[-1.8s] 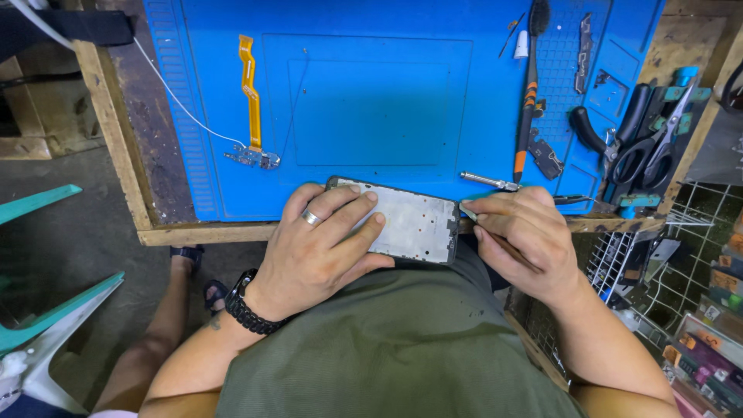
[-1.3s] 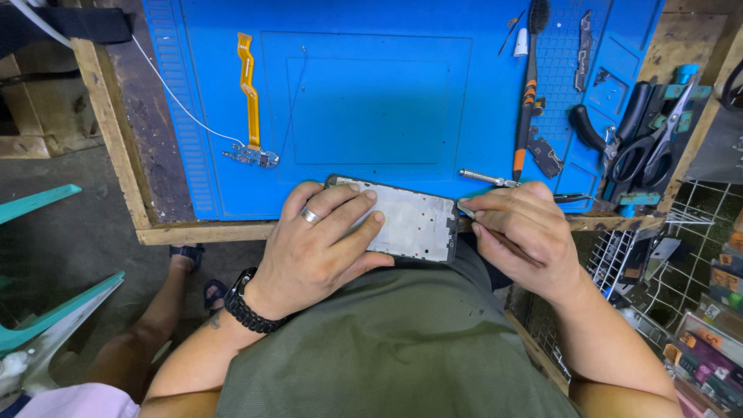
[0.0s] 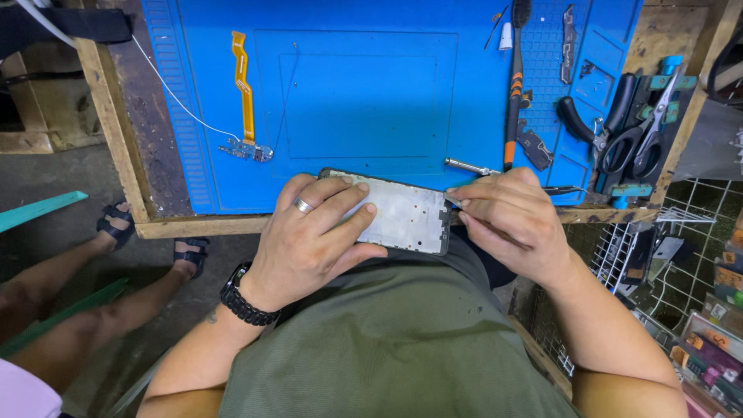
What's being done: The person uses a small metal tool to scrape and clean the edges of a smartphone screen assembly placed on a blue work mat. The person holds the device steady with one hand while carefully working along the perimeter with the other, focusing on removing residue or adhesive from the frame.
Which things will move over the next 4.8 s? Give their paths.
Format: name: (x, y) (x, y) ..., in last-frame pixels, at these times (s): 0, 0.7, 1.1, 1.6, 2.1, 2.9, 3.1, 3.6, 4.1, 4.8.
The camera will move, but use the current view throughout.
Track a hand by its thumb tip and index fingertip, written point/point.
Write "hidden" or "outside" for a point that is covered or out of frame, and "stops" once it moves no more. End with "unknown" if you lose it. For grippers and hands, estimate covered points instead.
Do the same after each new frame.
right hand: (463, 217)/(467, 210) (469, 217)/(475, 214) (468, 216)/(473, 211) (464, 216)/(467, 208) (463, 217)/(466, 208) (458, 215)/(460, 207) (455, 218)/(458, 210) (451, 216)/(453, 207) (453, 212)/(458, 207) (449, 215)/(451, 208)

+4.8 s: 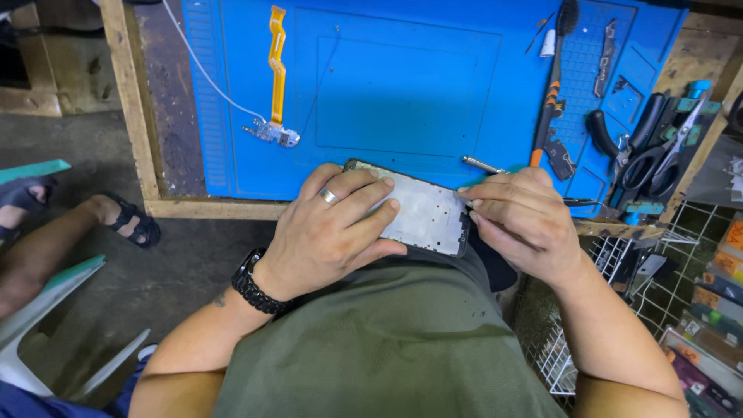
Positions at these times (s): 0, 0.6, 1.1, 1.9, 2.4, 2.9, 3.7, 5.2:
small metal scraping tool: (497, 224) (492, 220) (489, 222) (480, 223) (476, 224) (477, 220) (465, 212) (446, 207)
right hand: (472, 217)/(476, 211) (468, 214)/(471, 206) (468, 215)/(472, 209) (459, 215)/(463, 207) (456, 219)/(457, 209) (455, 215)/(456, 206) (446, 212)/(449, 201) (429, 206)/(429, 193)

